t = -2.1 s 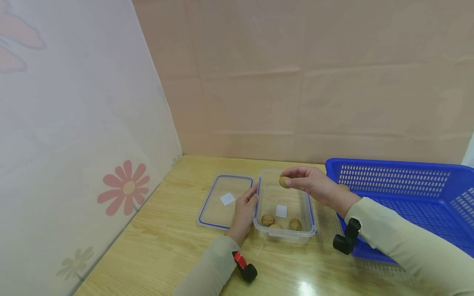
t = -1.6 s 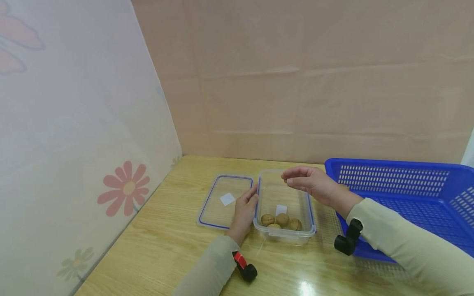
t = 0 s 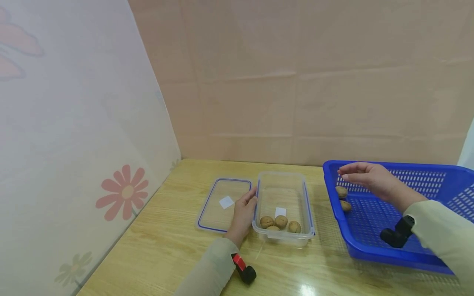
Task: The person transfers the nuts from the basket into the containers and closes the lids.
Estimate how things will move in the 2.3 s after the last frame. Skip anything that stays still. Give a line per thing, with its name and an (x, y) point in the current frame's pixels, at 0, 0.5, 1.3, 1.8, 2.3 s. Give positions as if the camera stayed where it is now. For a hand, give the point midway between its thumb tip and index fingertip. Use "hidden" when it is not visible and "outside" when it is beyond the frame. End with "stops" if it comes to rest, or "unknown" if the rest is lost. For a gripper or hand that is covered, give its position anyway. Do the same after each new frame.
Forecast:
right hand: (347, 176) (349, 187) (348, 206) (349, 208) (351, 202)

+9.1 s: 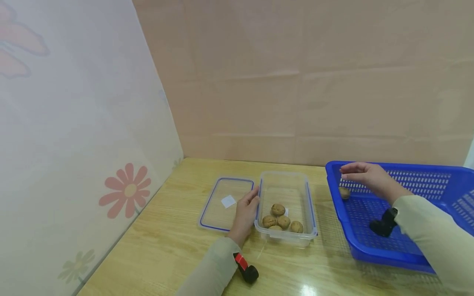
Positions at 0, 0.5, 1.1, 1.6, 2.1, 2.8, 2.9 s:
brown walnut: (344, 193) (344, 193) (344, 194) (344, 193) (344, 183) (347, 164) (346, 163)

